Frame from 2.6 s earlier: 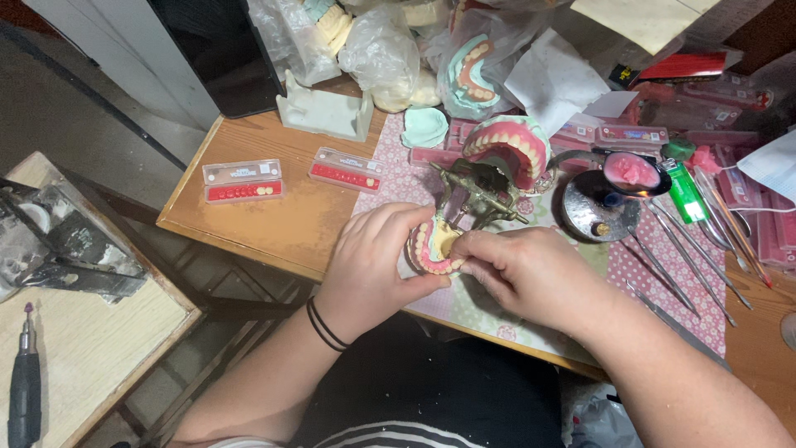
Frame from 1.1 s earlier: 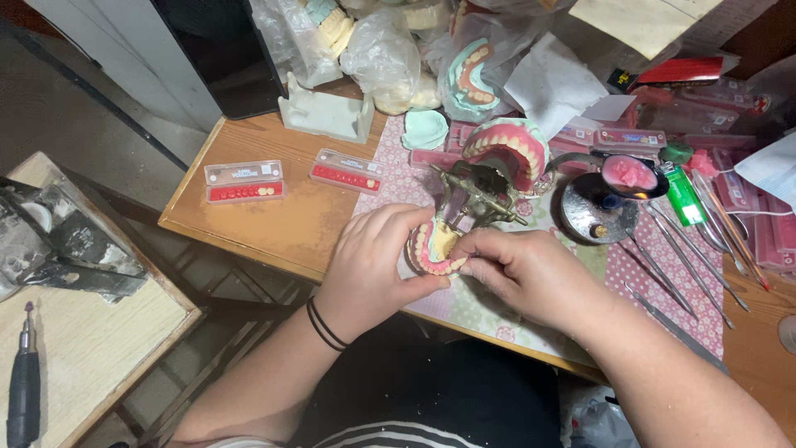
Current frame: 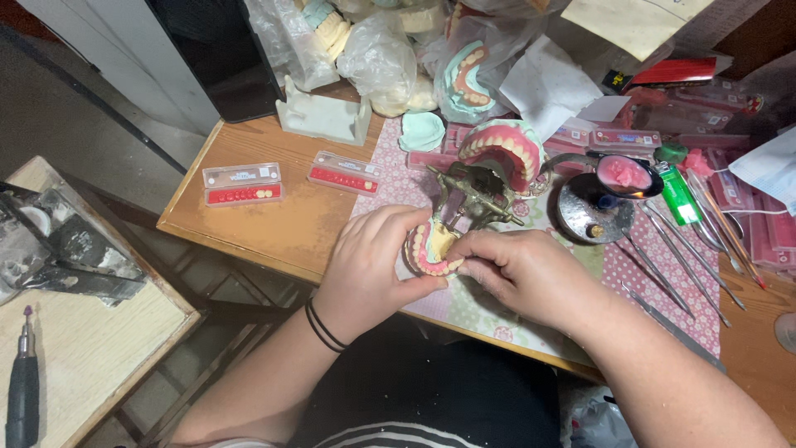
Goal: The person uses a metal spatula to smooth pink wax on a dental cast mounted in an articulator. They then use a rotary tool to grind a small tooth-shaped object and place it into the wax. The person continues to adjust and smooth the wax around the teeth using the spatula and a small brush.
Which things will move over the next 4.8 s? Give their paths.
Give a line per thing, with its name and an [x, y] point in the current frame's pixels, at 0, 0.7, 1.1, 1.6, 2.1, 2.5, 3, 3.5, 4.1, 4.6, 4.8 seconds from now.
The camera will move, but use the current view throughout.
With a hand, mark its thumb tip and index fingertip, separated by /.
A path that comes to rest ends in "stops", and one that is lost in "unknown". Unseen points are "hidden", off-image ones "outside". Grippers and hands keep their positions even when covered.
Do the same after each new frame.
metal articulator with denture casts: [471, 198] [471, 198] [471, 198] [471, 198] [471, 198] [469, 207] [459, 209] [456, 211] [464, 241] [480, 273] [474, 282]
metal wax spatula: [660, 276] [660, 276] [660, 276] [660, 276] [660, 276] [677, 285] [701, 317] [698, 246] [691, 304] [718, 278] [706, 276]
round metal alcohol burner: [595, 210] [595, 210] [595, 210] [595, 210] [595, 210] [595, 210] [595, 210] [594, 214] [590, 240] stops
left hand: [445, 279]/[426, 214] [443, 280]/[427, 214] [442, 280]/[428, 212] [444, 282]/[427, 215] [449, 278]/[424, 189] [522, 207]/[517, 115] [512, 197]/[502, 126] [507, 188]/[487, 118] [520, 214]/[505, 146] [564, 261]/[555, 196] [554, 271]/[546, 211]
right hand: [456, 265]/[452, 257] [458, 269]/[455, 258] [462, 270]/[458, 256] [461, 266]/[455, 256] [648, 274]/[670, 258] [675, 298]/[667, 294] [675, 269]/[674, 260] [641, 227]/[656, 205] [624, 304]/[650, 286] [686, 266]/[666, 246] [694, 267]/[665, 257]

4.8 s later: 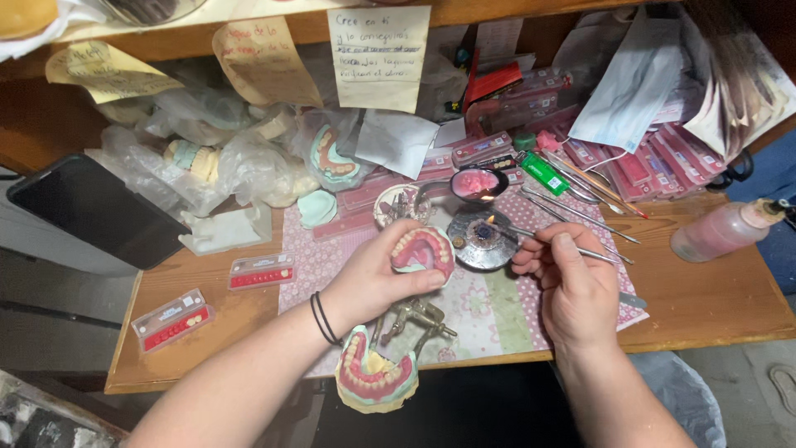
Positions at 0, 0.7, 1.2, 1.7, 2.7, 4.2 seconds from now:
metal wax spatula: [553, 244] [517, 282] [501, 292] [498, 297] [490, 323] [488, 315]
left hand: [449, 286]/[432, 236] [442, 285]/[436, 255] stops
right hand: [561, 234]/[541, 233] [536, 283]/[518, 279] [514, 292]/[501, 289] [508, 291]/[497, 291] [488, 311]/[473, 310] [491, 301]/[477, 306]

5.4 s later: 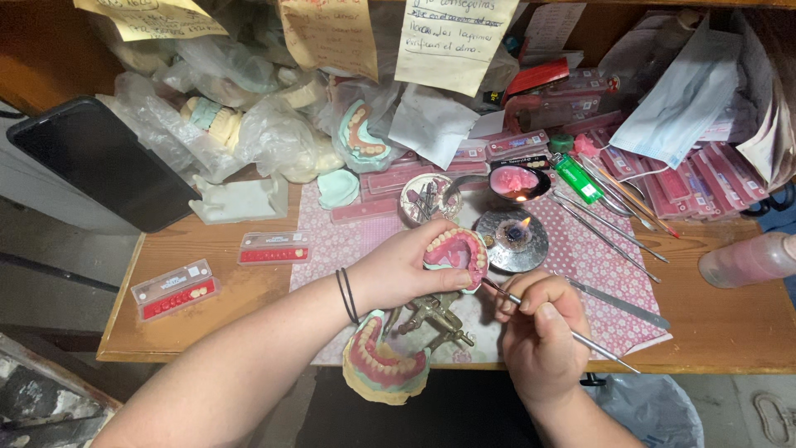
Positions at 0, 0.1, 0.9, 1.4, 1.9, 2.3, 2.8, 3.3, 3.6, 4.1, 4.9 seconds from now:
metal wax spatula: [560, 325] [559, 325] [551, 327] [523, 352] [514, 318] [499, 320] [593, 334] [607, 205] [620, 201] [589, 326] [542, 348]
right hand: [539, 308]/[525, 313] [536, 306]/[523, 314] [526, 302]/[513, 309] [503, 317]/[485, 325] [463, 300]/[502, 303] [459, 291]/[491, 319] [540, 286]/[589, 316] [551, 174]/[598, 185] [565, 170]/[606, 180] [567, 302]/[572, 291] [502, 309]/[523, 321]

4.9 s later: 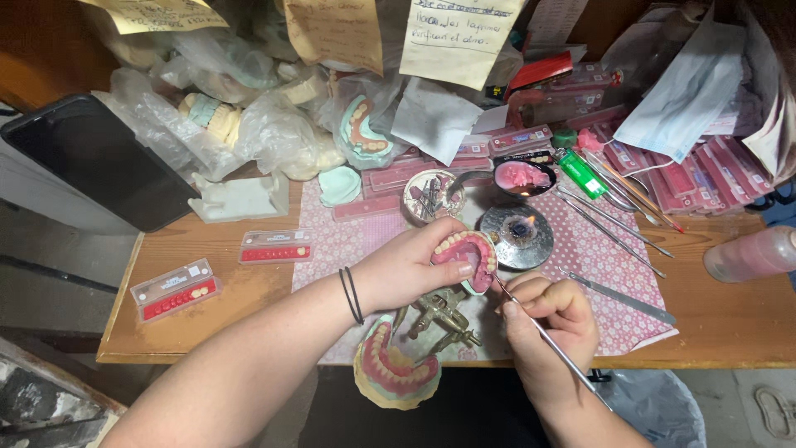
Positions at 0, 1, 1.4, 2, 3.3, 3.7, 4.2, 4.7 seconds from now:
metal wax spatula: [551, 343] [547, 336] [572, 320] [499, 323] [620, 181] [666, 212] [578, 249] [595, 250]
right hand: [510, 305]/[531, 317] [499, 300]/[530, 318] [540, 298]/[553, 307] [480, 300]/[474, 293] [576, 160]/[611, 153] [676, 175]/[664, 159] [572, 252]/[574, 247] [604, 251]/[602, 246]

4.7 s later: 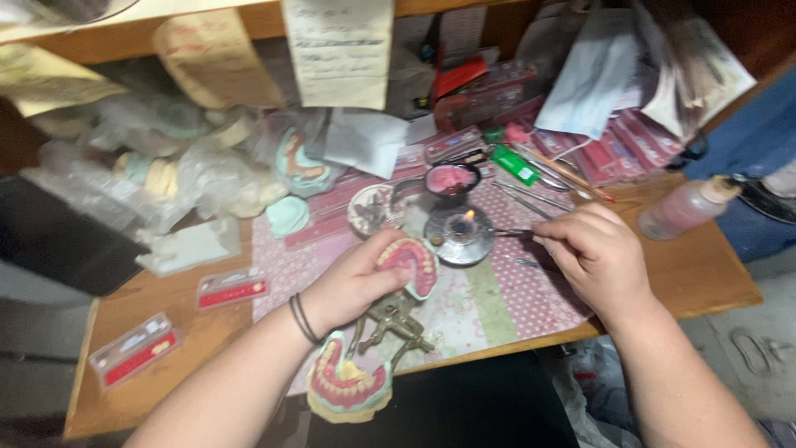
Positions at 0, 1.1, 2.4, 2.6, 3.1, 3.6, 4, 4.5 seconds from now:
plastic torch bottle with pink liquid: [685, 208] [487, 298] [490, 294] [489, 294] [684, 229] stops
flat steel scalpel: [541, 266] [541, 266] [541, 266] [541, 266] [541, 266] [541, 266] [543, 276] [468, 282]
right hand: [538, 235]/[536, 231] [463, 328]/[488, 273] [473, 318]/[491, 272] [474, 319]/[491, 274] [666, 239]/[702, 211] [598, 269]/[604, 270] [574, 289]/[559, 277] [497, 293]/[469, 283]

